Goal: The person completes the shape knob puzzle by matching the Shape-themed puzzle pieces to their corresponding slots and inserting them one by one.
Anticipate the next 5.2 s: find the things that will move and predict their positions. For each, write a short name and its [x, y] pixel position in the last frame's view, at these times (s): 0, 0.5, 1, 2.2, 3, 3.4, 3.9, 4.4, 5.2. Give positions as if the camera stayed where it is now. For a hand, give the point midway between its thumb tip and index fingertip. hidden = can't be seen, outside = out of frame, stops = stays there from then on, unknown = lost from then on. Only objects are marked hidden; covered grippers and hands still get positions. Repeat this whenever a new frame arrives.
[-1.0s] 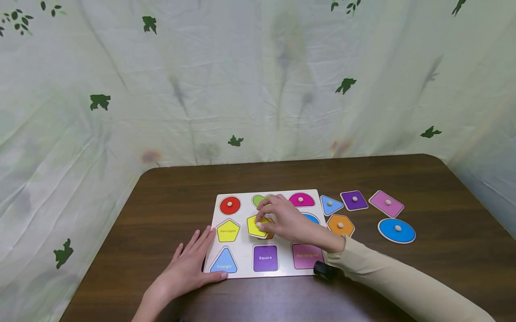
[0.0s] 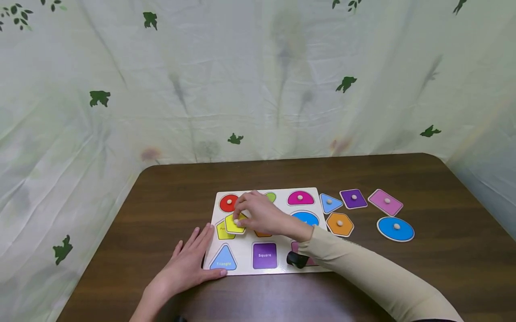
yellow pentagon puzzle piece: [236, 223] [227, 226] stops
right hand: [228, 224] [219, 226] [218, 228] [252, 220] [293, 216] [314, 216] [328, 224] [332, 226] [324, 220]

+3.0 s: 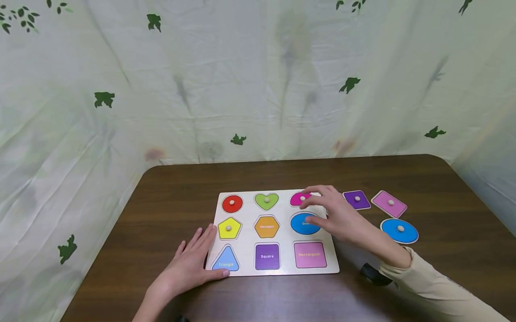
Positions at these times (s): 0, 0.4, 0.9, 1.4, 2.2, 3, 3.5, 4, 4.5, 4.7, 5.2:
orange hexagon puzzle piece: [343, 226] [343, 226] [343, 226] [344, 226] [336, 221] [299, 220] [281, 222] [270, 223] [266, 226] stops
right hand: [296, 217] [317, 218] [331, 225] [335, 227] [327, 221] [290, 221] [273, 222] [262, 224] [258, 225] stops

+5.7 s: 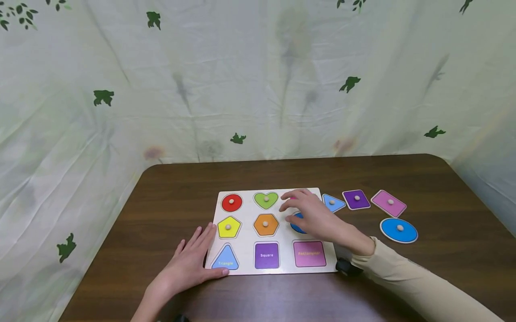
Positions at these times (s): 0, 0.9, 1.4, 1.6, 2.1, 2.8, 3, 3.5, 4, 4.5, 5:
blue oval puzzle piece: [399, 230] [399, 230] [399, 230] [399, 230] [399, 230] [399, 231] [393, 227] [370, 222] [346, 220] [323, 220] [309, 221]
right hand: [276, 217] [321, 209] [348, 215] [360, 218] [386, 228] [392, 230] [386, 227] [362, 222] [339, 220] [315, 220] [301, 222]

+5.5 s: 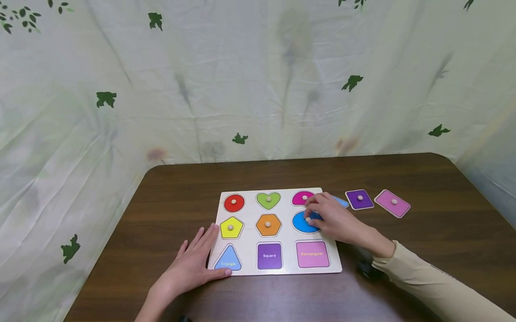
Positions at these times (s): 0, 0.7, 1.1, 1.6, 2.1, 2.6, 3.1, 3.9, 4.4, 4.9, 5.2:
light blue triangle puzzle piece: [340, 202] [340, 202] [336, 202] [337, 201] [336, 203] [323, 213] [303, 230] [271, 243] [252, 250] [235, 255] [229, 258]
right hand: [299, 222] [321, 208] [327, 204] [330, 203] [329, 203] [315, 214] [295, 232] [264, 244] [243, 251] [226, 254] [220, 257]

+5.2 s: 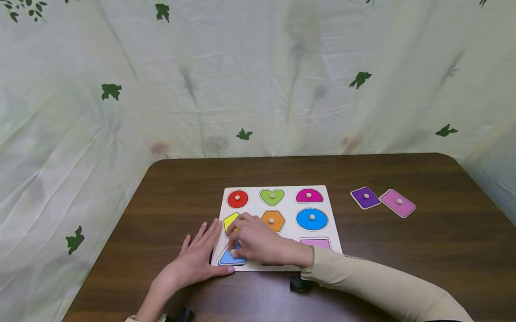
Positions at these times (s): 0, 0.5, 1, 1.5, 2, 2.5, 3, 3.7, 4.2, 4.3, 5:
right hand: [223, 253] [221, 253] [240, 245] [273, 231] [311, 214] [336, 206] [354, 199] [359, 197] [359, 197] [359, 198] [350, 203]

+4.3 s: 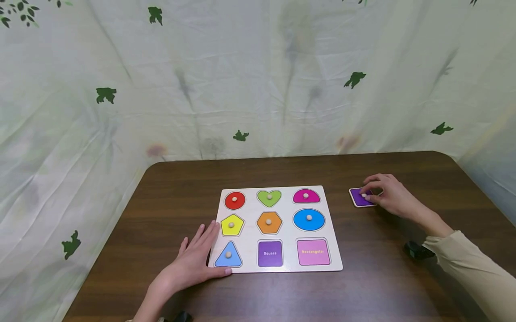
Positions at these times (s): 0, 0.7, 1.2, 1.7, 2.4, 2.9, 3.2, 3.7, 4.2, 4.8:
purple square puzzle piece: [363, 197] [354, 203] [341, 209] [330, 215] [311, 226] [295, 236] [288, 241] [277, 250] [270, 253] [270, 252]
right hand: [355, 197] [346, 203] [335, 211] [325, 216] [305, 229] [288, 237] [281, 241] [269, 249] [262, 254] [261, 255]

